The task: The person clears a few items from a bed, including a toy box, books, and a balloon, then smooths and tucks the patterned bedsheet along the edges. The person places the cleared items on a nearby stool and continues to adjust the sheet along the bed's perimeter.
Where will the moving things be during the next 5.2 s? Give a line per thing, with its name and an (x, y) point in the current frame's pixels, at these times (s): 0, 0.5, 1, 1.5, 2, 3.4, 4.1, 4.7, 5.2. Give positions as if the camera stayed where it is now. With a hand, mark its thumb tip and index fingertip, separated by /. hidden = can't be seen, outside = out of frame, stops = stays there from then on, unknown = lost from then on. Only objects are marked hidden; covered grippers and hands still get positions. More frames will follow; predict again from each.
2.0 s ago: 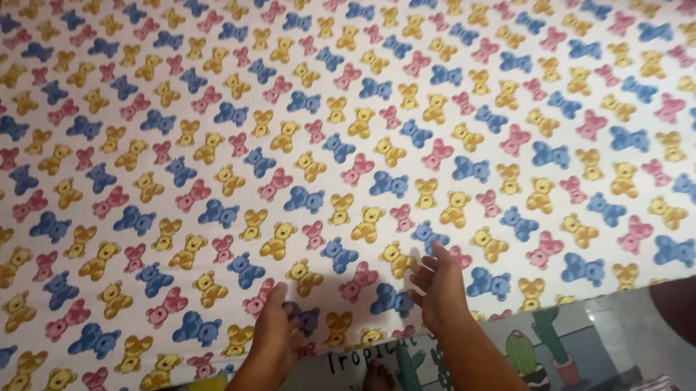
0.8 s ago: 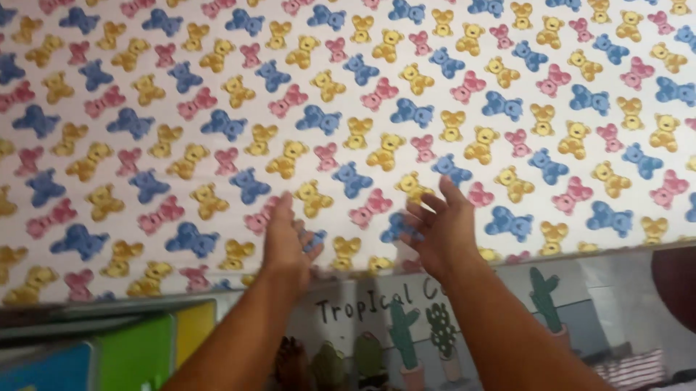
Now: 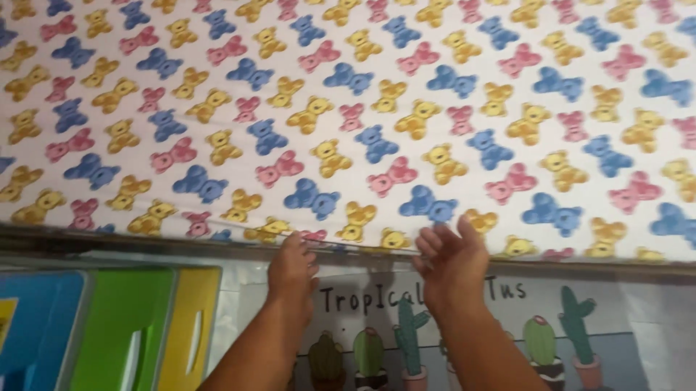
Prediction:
teddy bear patterned bedsheet: (348, 125) (334, 134) (311, 126) (281, 106) (284, 102) outside outside stops
left hand: (296, 236)/(308, 244) (301, 201)/(302, 212) (293, 179)/(296, 197) (279, 198)/(283, 192) (241, 182)/(255, 188) (282, 172)/(290, 187) (440, 53)/(439, 81) outside outside
right hand: (466, 221)/(437, 226) (475, 224)/(455, 233) (499, 203)/(486, 214) (458, 211)/(455, 204) (443, 226)/(435, 223) (433, 214)/(426, 229) (612, 137)/(577, 155) outside outside

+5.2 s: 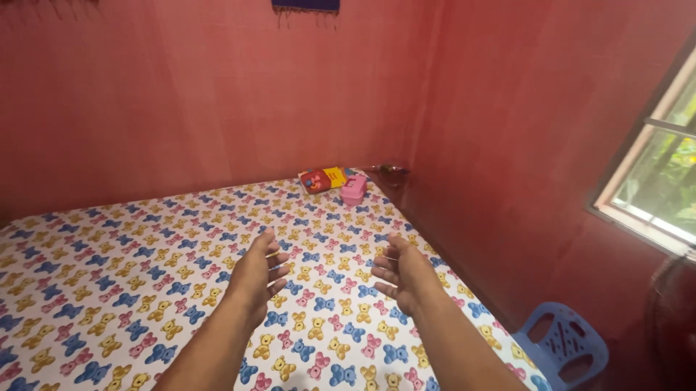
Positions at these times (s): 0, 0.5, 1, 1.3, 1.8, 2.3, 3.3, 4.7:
left hand: (268, 234)/(279, 247) (298, 186)/(307, 202) (314, 164)/(320, 180) (331, 151)/(336, 168) (347, 145)/(353, 161) (371, 135)/(377, 151) (387, 140)/(392, 157) (350, 129)/(359, 144)
right hand: (393, 237)/(385, 251) (413, 198)/(405, 214) (416, 175)/(409, 191) (421, 159)/(414, 174) (438, 147)/(431, 161) (460, 139)/(455, 152) (452, 145)/(447, 158) (409, 123)/(398, 139)

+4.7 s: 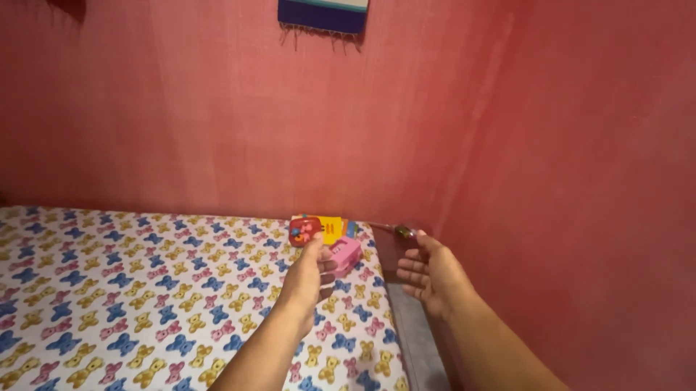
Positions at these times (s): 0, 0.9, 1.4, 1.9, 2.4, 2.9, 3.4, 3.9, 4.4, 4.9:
left hand: (315, 239)/(335, 257) (336, 246)/(344, 261) (350, 235)/(356, 252) (356, 221)/(361, 239) (350, 205)/(356, 219) (354, 201)/(358, 215) (339, 205)/(343, 218) (309, 233)/(313, 246) (301, 262)/(306, 277) (308, 301)/(310, 318)
right hand: (424, 233)/(406, 252) (444, 230)/(424, 249) (460, 226)/(437, 244) (452, 224)/(431, 240) (444, 212)/(428, 228) (428, 209)/(412, 224) (404, 207)/(389, 223) (365, 218)/(353, 236) (342, 234)/(334, 252) (330, 270)/(327, 289)

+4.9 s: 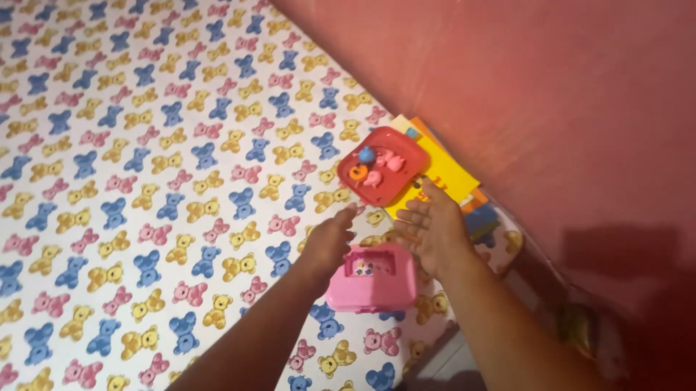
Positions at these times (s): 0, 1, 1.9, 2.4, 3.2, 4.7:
pink toy box: (372, 279) (291, 337) (200, 338) (114, 334) (123, 386) (85, 376)
red tray with small toys: (382, 166) (312, 196) (277, 204) (99, 246) outside outside
stack of books with yellow Mickey Mouse cover: (440, 179) (440, 179) (440, 179) (440, 179) (440, 179) (255, 258)
left hand: (351, 207)/(352, 224) (285, 347)/(298, 295) (179, 335)/(187, 320) (104, 338)/(110, 344) (25, 340)/(89, 329) (235, 282)/(255, 291)
right hand: (428, 182)/(406, 205) (330, 239)/(333, 252) (313, 246)/(312, 246) (214, 268)/(214, 267) (181, 318)/(182, 319) (334, 265)/(352, 235)

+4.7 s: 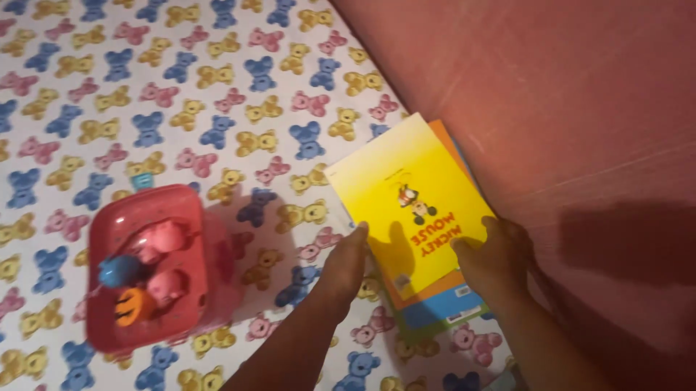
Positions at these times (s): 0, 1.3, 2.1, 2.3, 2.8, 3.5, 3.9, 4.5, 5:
stack of books with yellow Mickey Mouse cover: (415, 217) (401, 241) (424, 247) (431, 222) (422, 140) (185, 191) (188, 227) (211, 230) (188, 227)
left hand: (360, 227)/(365, 239) (366, 262)/(355, 261) (382, 241)/(370, 241) (388, 228)/(383, 223) (361, 134)/(349, 140) (70, 189)/(105, 194) (92, 223)/(128, 228) (135, 220)/(171, 227) (207, 199)/(232, 202)
right hand: (456, 243)/(487, 219) (454, 255)/(487, 236) (477, 261)/(468, 251) (491, 243)/(492, 226) (502, 152)/(513, 113) (261, 187)/(277, 173) (251, 220)/(275, 197) (268, 228)/(293, 222) (254, 202)/(271, 199)

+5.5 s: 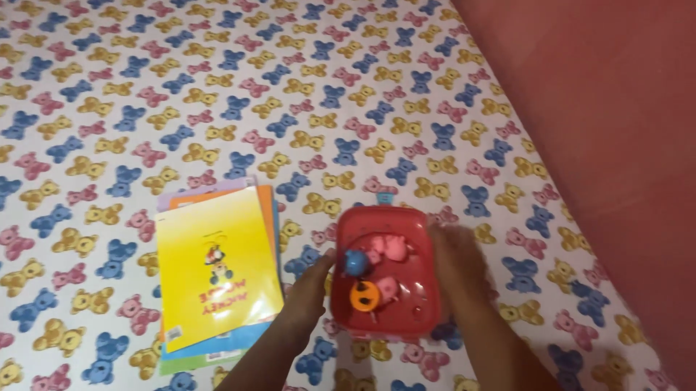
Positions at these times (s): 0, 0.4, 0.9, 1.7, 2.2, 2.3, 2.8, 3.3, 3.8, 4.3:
pink toy box: (381, 335) (377, 335) (328, 329) outside (85, 390) (88, 390) hidden hidden hidden hidden
red tray with small toys: (384, 272) (383, 269) (304, 264) (1, 329) (22, 326) (35, 323) outside hidden hidden hidden
left hand: (329, 254)/(331, 260) (335, 263)/(346, 275) (273, 255)/(304, 256) outside/(59, 307) outside/(69, 323) outside/(44, 331) (127, 273)/(100, 250) (427, 252)/(394, 229) (566, 287)/(529, 264) (524, 306)/(513, 286)
right hand: (433, 222)/(443, 228) (421, 255)/(399, 263) (359, 235)/(339, 238) (95, 280)/(112, 280) (86, 283)/(108, 281) (107, 282)/(122, 284) (269, 257)/(276, 256) (487, 267)/(465, 267) (605, 310)/(566, 306) (565, 330)/(543, 325)

